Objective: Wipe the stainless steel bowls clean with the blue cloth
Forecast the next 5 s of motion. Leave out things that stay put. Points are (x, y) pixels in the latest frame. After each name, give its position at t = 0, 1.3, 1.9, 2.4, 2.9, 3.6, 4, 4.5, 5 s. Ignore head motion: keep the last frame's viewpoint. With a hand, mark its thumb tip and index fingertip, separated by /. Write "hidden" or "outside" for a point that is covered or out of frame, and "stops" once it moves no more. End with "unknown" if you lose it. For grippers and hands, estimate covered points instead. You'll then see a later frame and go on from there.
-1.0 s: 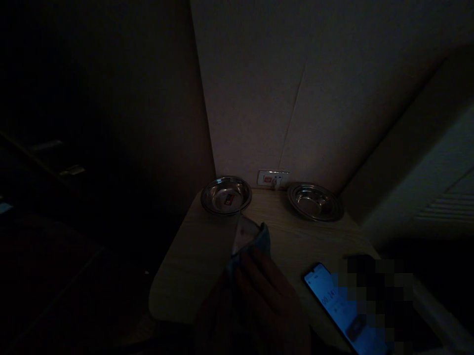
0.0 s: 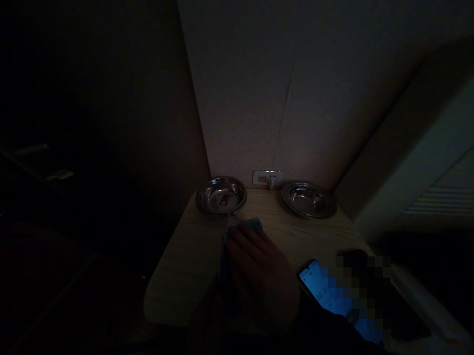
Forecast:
stainless steel bowl: (233, 237) (219, 263) (217, 267) (218, 265) (219, 260) (213, 261) (219, 262) (227, 259) (239, 249)
blue cloth: (237, 242) (245, 269) (247, 273) (237, 252) (234, 254) (230, 252) (244, 274) (238, 258) (235, 266)
left hand: (225, 292)/(223, 270) (214, 306)/(211, 285) (219, 323)/(213, 304) (226, 323)/(227, 300) (220, 320)/(219, 299) (218, 317)/(223, 293) (209, 326)/(209, 296) (226, 323)/(227, 298) (224, 306)/(225, 285)
right hand: (233, 274)/(222, 254) (246, 303)/(241, 276) (250, 316)/(242, 293) (242, 268)/(234, 258) (234, 267)/(227, 260) (236, 279)/(227, 260) (241, 305)/(240, 282) (247, 286)/(235, 262) (242, 280)/(228, 266)

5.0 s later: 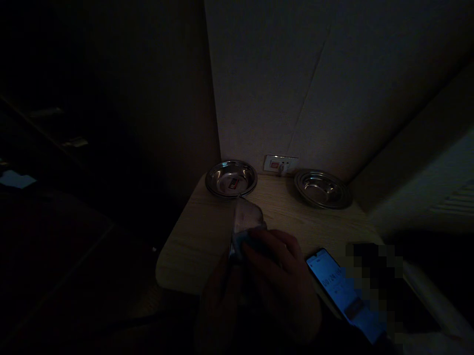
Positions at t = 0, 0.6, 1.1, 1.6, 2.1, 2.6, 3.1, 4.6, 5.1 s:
stainless steel bowl: (246, 229) (245, 230) (244, 232) (243, 238) (240, 236) (239, 235) (233, 240) (239, 241) (239, 238)
blue cloth: (244, 243) (248, 233) (249, 234) (250, 233) (245, 240) (243, 240) (285, 239) (255, 264) (246, 263)
left hand: (230, 279)/(231, 261) (231, 273)/(230, 255) (236, 263)/(233, 252) (239, 263)/(238, 251) (235, 269)/(235, 255) (233, 272)/(233, 259) (217, 281)/(220, 265) (222, 295)/(227, 279) (224, 299)/(224, 281)
right hand: (251, 256)/(238, 242) (256, 248)/(245, 232) (256, 249)/(247, 229) (255, 248)/(246, 230) (243, 250)/(242, 227) (240, 251)/(236, 230) (296, 217)/(289, 202) (254, 292)/(234, 274) (245, 297)/(227, 275)

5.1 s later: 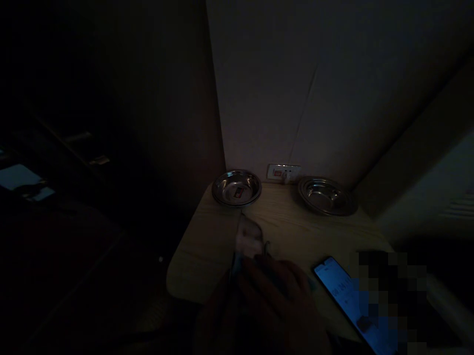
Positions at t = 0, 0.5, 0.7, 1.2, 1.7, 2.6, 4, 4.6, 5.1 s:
stainless steel bowl: (247, 245) (247, 238) (245, 239) (239, 245) (240, 250) (235, 247) hidden (229, 249) (231, 244)
blue cloth: (256, 268) (240, 258) (241, 241) (240, 226) (250, 227) (238, 224) (244, 248) (266, 227) (235, 257)
left hand: (235, 304)/(234, 287) (232, 289)/(229, 268) (232, 287)/(229, 268) (232, 280)/(229, 266) (226, 273)/(229, 258) (230, 272)/(234, 258) unknown
right hand: (256, 301)/(238, 280) (247, 274)/(232, 258) (249, 263)/(235, 246) (250, 261)/(235, 231) (264, 256)/(246, 232) (244, 255)/(230, 236) (229, 257)/(220, 244) (277, 241)/(259, 218) (249, 280)/(233, 259)

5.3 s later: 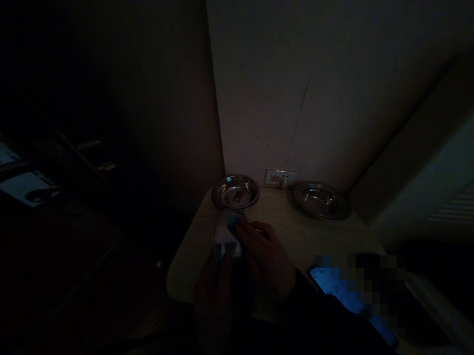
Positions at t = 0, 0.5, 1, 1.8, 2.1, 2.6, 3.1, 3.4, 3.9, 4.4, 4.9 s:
stainless steel bowl: (230, 247) (226, 240) (222, 244) (230, 244) (231, 246) (225, 246) (225, 252) (223, 251) (224, 252) (235, 256) (244, 251)
blue cloth: (235, 227) (228, 252) (230, 252) (235, 252) (241, 254) (235, 246) (278, 238) (249, 238) (253, 239) (246, 233) (250, 228)
left hand: (225, 255)/(227, 248) (220, 257)/(223, 251) (218, 264)/(219, 256) (227, 259)/(229, 253) (225, 260)/(228, 256) (217, 260)/(218, 255) (212, 255)/(211, 250) (215, 252)/(214, 245) (221, 254)/(216, 247) (235, 265)/(229, 258) (242, 268)/(235, 261)
right hand: (249, 257)/(232, 239) (238, 271)/(223, 253) (243, 266)/(228, 245) (246, 268)/(230, 245) (250, 266)/(235, 243) (252, 269)/(234, 250) (290, 232)/(275, 211) (261, 248)/(244, 231) (244, 258)/(231, 238) (261, 255)/(245, 236) (262, 258)/(245, 243)

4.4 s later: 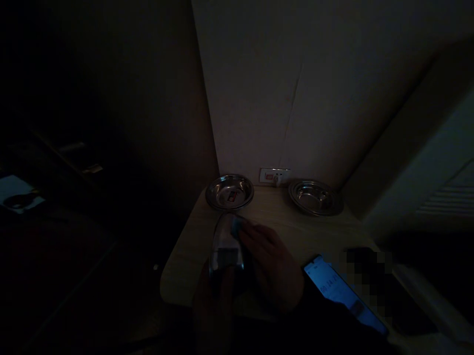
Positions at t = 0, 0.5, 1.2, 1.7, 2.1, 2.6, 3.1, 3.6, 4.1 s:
stainless steel bowl: (228, 254) (237, 249) (240, 256) (241, 249) (242, 243) (243, 237) (235, 249) (245, 253) (241, 242)
blue cloth: (238, 231) (241, 226) (240, 234) (248, 250) (254, 253) (247, 256) (237, 242) (245, 228) (244, 252)
left hand: (228, 263)/(223, 256) (235, 266)/(229, 259) (242, 284)/(238, 277) unknown
right hand: (253, 252)/(237, 234) (253, 255)/(237, 241) (249, 260)/(234, 244) (244, 265)/(229, 252) (242, 281)/(230, 265) (242, 279)/(230, 264) (244, 272)/(229, 252) (256, 250)/(239, 231) (251, 259)/(236, 241)

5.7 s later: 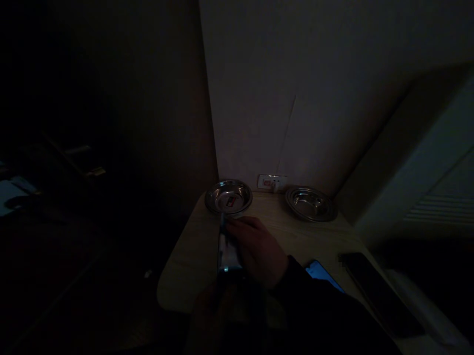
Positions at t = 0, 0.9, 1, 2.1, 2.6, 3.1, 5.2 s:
stainless steel bowl: (230, 256) (226, 253) (227, 253) (232, 247) (230, 254) (238, 242) (235, 250)
blue cloth: (230, 232) (267, 249) (266, 234) (246, 259) (235, 237) (245, 256) (234, 236)
left hand: (233, 281)/(232, 279) (214, 283)/(211, 265) (216, 284)/(213, 268) (221, 276)/(221, 271) (223, 280)/(221, 274) (230, 283)/(230, 275) (233, 286)/(237, 279)
right hand: (239, 246)/(222, 233) (271, 220)/(260, 204) (267, 223)/(253, 208) (241, 278)/(226, 257) (248, 269)/(232, 250) (245, 268)/(228, 248) (239, 249)/(227, 238)

